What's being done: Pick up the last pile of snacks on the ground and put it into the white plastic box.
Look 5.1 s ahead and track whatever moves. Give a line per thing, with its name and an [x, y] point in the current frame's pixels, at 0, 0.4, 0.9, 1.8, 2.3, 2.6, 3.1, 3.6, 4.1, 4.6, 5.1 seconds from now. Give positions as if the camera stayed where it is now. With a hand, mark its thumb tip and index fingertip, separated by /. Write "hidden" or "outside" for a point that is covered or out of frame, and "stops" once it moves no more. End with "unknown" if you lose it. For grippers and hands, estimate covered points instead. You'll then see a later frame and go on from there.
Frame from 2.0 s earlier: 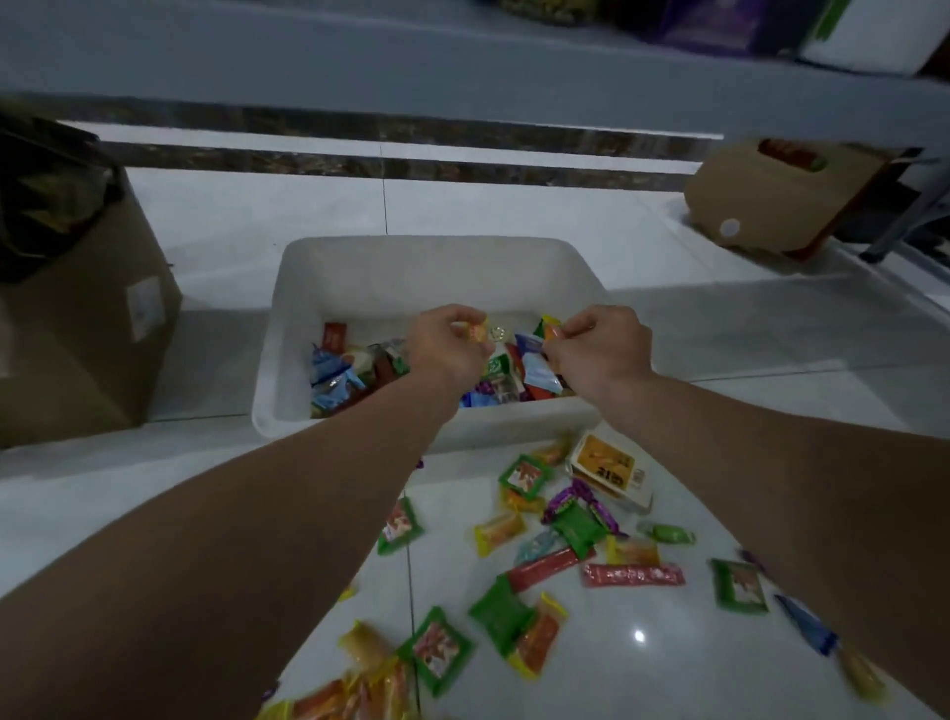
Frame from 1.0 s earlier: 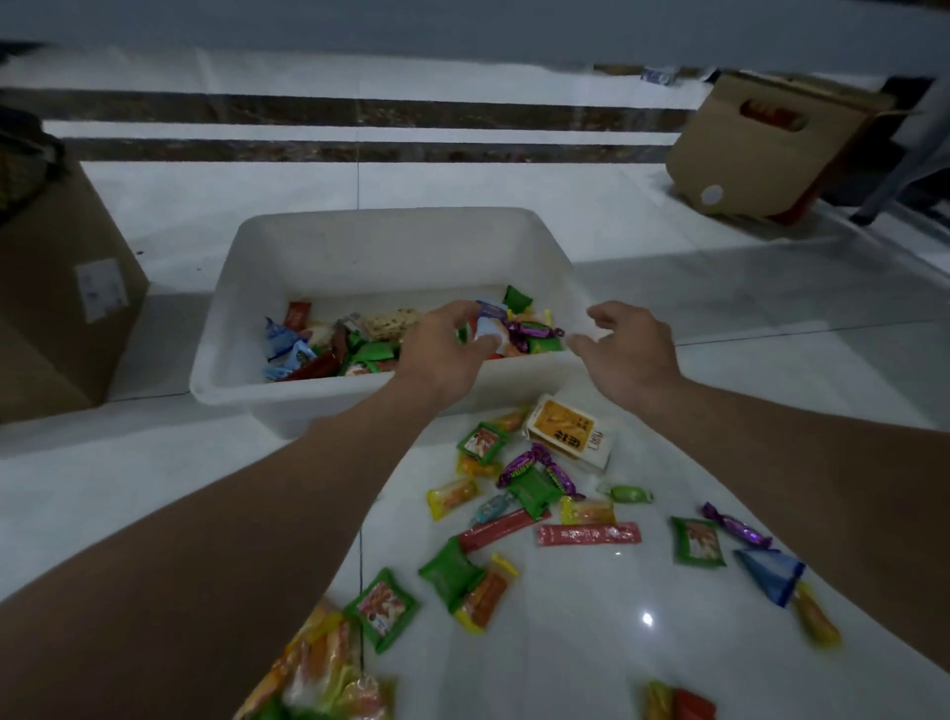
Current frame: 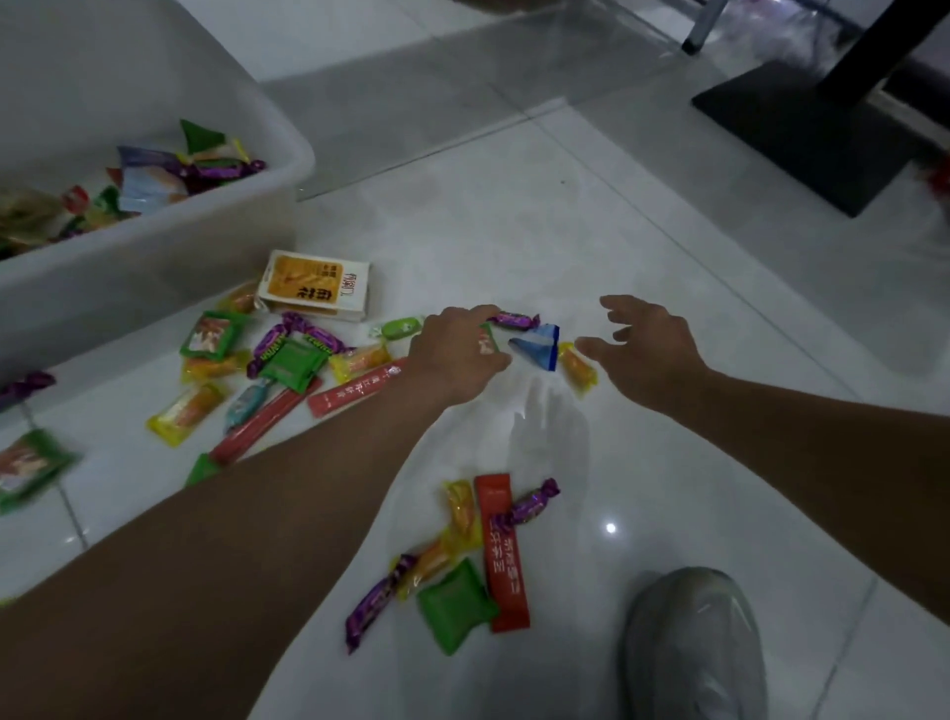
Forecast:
green square packet with picture: [487, 341] [487, 341] [486, 353] [220, 211] outside hidden hidden hidden hidden hidden hidden
yellow wrapped snack: [576, 368] [576, 368] [561, 358] [284, 222] outside outside outside hidden hidden hidden hidden
purple twist-wrapped candy: [514, 319] [514, 319] [514, 319] [514, 319] [514, 319] [514, 319] [514, 319] [514, 319] [514, 319] [514, 319] [488, 313]
left hand: [511, 356]/[501, 312] [479, 362]/[489, 324] [486, 355]/[500, 321] [194, 219]/[205, 164] outside outside outside [118, 120]/[75, 56] [399, 251]/[382, 209] [420, 315]/[406, 271] [410, 331]/[404, 299]
right hand: [575, 336]/[601, 297] [568, 346]/[581, 333] [562, 360]/[571, 357] [283, 234]/[305, 222] outside outside outside [223, 129]/[258, 62] [484, 246]/[502, 201] [513, 300]/[504, 274] [502, 323]/[494, 319]

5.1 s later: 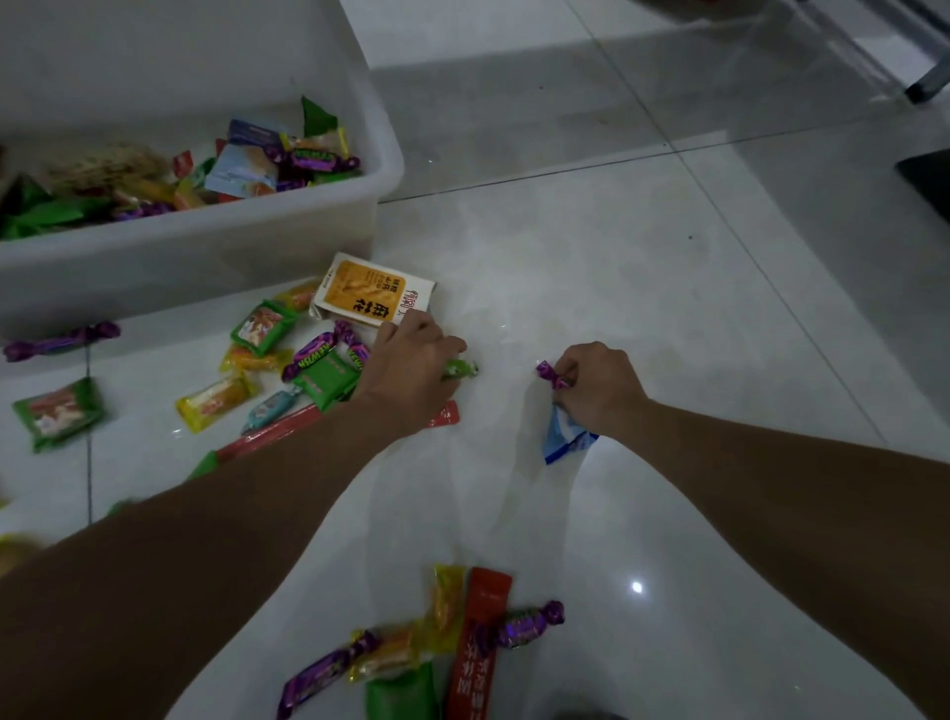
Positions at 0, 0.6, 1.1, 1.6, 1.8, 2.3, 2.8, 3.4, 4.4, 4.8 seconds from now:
small light green candy: [459, 368] [460, 327] [273, 166] outside [7, 171] [39, 197] hidden hidden hidden hidden
purple twist-wrapped candy: [551, 374] [528, 325] [339, 152] [64, 92] [83, 109] hidden hidden hidden hidden hidden
blue triangular snack packet: [566, 435] [566, 435] [566, 435] [566, 435] [566, 435] [566, 435] [566, 435] [566, 435] [522, 392] [525, 337]
left hand: [457, 375]/[462, 337] [456, 327]/[452, 312] [238, 177]/[234, 142] outside outside [48, 194]/[42, 172] [194, 180]/[182, 132] [476, 390]/[471, 346] [405, 394]/[410, 366] [376, 379]/[397, 369]
right hand: [563, 391]/[555, 384] [536, 339]/[530, 333] [358, 185]/[352, 167] [120, 127]/[105, 108] [122, 137]/[114, 111] [180, 159]/[171, 135] [316, 162]/[344, 103] [568, 420]/[581, 381] [524, 394]/[520, 390] [528, 342]/[527, 338]

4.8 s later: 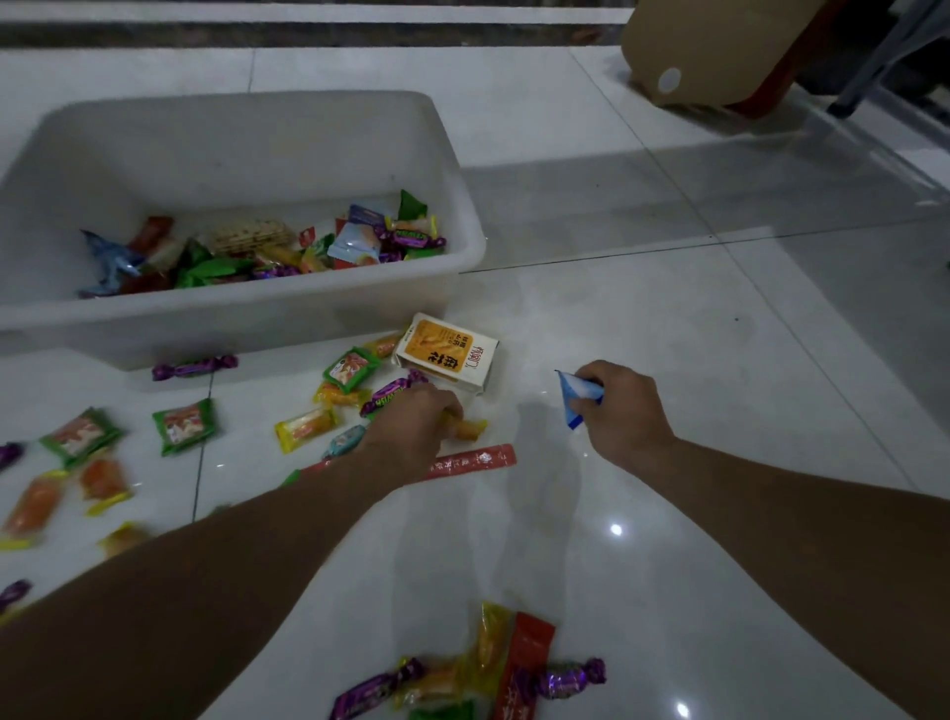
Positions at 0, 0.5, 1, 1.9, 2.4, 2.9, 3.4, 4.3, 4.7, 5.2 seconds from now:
blue triangular snack packet: [577, 395] [510, 253] [328, 179] [300, 261] stops
yellow wrapped snack: [465, 428] [411, 282] [131, 177] hidden hidden hidden hidden hidden hidden hidden
white and orange snack carton: [447, 350] [447, 350] [447, 350] [447, 350] [447, 350] [443, 344] [439, 350] [494, 278] [432, 226] [373, 196]
green square packet with picture: [352, 368] [352, 368] [352, 368] [352, 368] [352, 368] [352, 368] [358, 364] [402, 290] [321, 223] [269, 232]
left hand: [441, 421]/[460, 413] [388, 291]/[398, 283] [123, 191]/[129, 177] [171, 250]/[156, 220] [385, 332]/[374, 289] [384, 355]/[371, 315] [365, 378]/[356, 335] [399, 313]/[403, 251] [327, 250]/[319, 191] [272, 253]/[266, 209]
right hand: [581, 399]/[580, 395] [511, 252]/[510, 234] [322, 166]/[321, 146] [287, 225]/[303, 196] [415, 280]/[435, 234] [436, 362]/[462, 315] [425, 375]/[447, 315] [477, 308]/[505, 243] [403, 258]/[437, 196] [321, 214]/[361, 177]

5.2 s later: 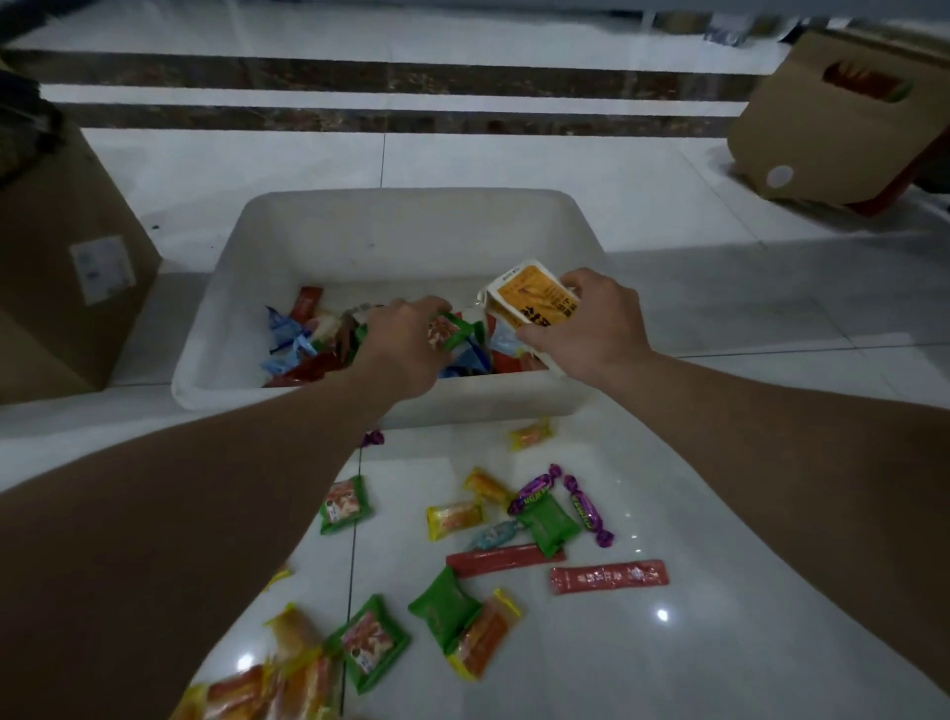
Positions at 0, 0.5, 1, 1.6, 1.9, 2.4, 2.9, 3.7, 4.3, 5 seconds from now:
white and orange snack carton: [533, 297] [506, 325] [526, 322] stops
purple twist-wrapped candy: [155, 531] [155, 531] [155, 531] [155, 531] [155, 531] [179, 512] [189, 538] [147, 496] [339, 275] hidden
plain green snack packet: [104, 597] [104, 597] [104, 597] [104, 597] [104, 597] [148, 562] [164, 579] [126, 551] [331, 315] [383, 347]
green square packet with picture: [249, 505] [249, 505] [249, 505] [249, 505] [249, 505] [240, 519] [268, 516] [287, 408] [442, 266] [444, 304]
orange snack in yellow-edged wrapper: [266, 553] [266, 553] [266, 553] [266, 553] [266, 553] [268, 556] [280, 554] [293, 462] [412, 320] [432, 351]
left hand: [451, 351]/[446, 309] [426, 345]/[415, 308] [265, 408]/[238, 357] [134, 588]/[108, 520] [124, 598]/[123, 518] [165, 552]/[176, 505] [172, 545]/[172, 533] [133, 505]/[127, 502] [331, 275]/[325, 273] [346, 314]/[342, 311]
right hand: [518, 328]/[552, 293] [486, 324]/[525, 283] [375, 385]/[393, 324] [247, 542]/[268, 456] [250, 569]/[232, 480] [235, 585]/[209, 506] [242, 571]/[239, 516] [254, 497]/[247, 408] [401, 314]/[420, 250] [420, 342]/[436, 275]

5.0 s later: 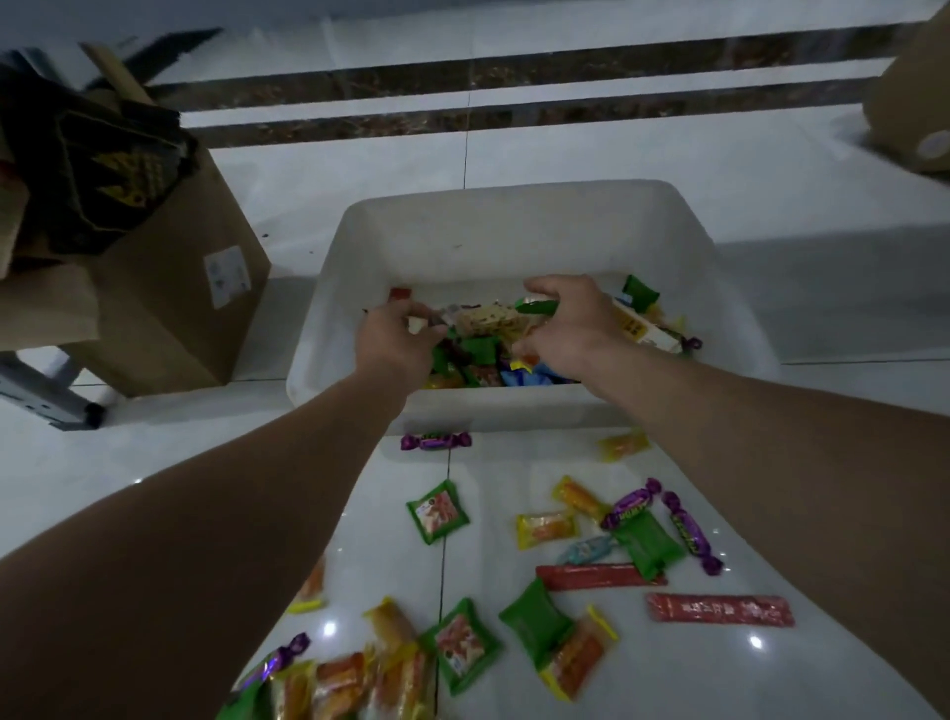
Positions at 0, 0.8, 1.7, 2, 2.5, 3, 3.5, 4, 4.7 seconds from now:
orange snack in yellow-edged wrapper: [522, 356] [485, 360] stops
orange snack in yellow-edged wrapper: [310, 585] [310, 585] [310, 585] [312, 546] [345, 554] [348, 558] [347, 422] [417, 346] [406, 372]
green square packet with picture: [438, 511] [438, 511] [438, 511] [430, 515] [431, 531] [456, 574] [470, 418] [513, 337] [517, 355]
purple twist-wrapped candy: [436, 441] [436, 441] [436, 441] [409, 445] [416, 495] [440, 529] [468, 349] [526, 293] hidden
left hand: [440, 319]/[436, 316] [270, 461]/[238, 435] [310, 569]/[320, 520] [307, 563]/[321, 520] [331, 568]/[354, 525] [351, 565]/[357, 516] [346, 420]/[355, 371] [415, 354]/[431, 318] [398, 338]/[392, 306]
right hand: [515, 348]/[530, 279] [319, 483]/[337, 410] [425, 512]/[421, 440] [412, 529]/[400, 440] [420, 539]/[414, 482] [438, 593]/[442, 537] [446, 418]/[469, 359] [496, 332]/[523, 307] [514, 325]/[525, 293]

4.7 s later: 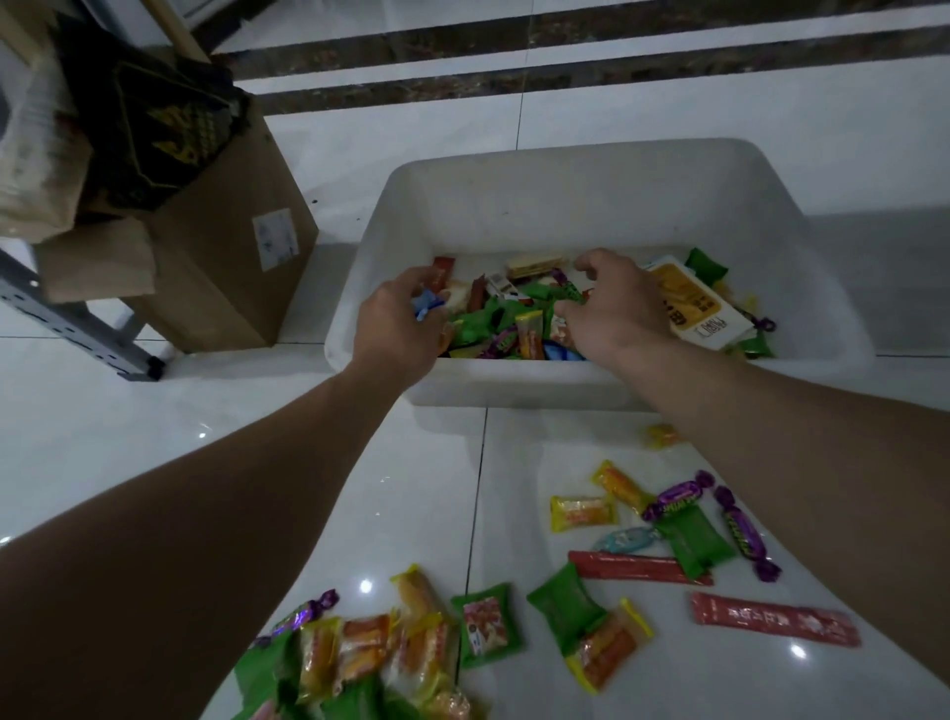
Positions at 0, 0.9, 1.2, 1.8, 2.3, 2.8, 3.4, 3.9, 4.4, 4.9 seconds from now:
bunch of green snack packets: [267, 680] [267, 680] [267, 680] [267, 680] [270, 707] [278, 694] [261, 683] [237, 661] [217, 628] [218, 589]
bunch of orange wrapped snacks: [365, 647] [365, 647] [365, 647] [365, 647] [352, 649] [351, 625] [345, 617] [343, 597] [341, 566] [347, 526]
left hand: [437, 303]/[433, 269] [155, 563]/[111, 505] [215, 661]/[177, 584] outside/[235, 612] outside/[264, 621] outside/[274, 629] [288, 715]/[270, 641] [277, 685]/[233, 610] [269, 647]/[212, 575] [265, 584]/[206, 518]
right hand: [562, 294]/[576, 260] [289, 610]/[321, 492] [315, 650]/[313, 540] [344, 681]/[322, 611] [367, 655]/[333, 609] [349, 643]/[335, 590] [345, 635]/[322, 584] [339, 619]/[313, 560] [336, 587]/[314, 529] [335, 550]/[319, 491]

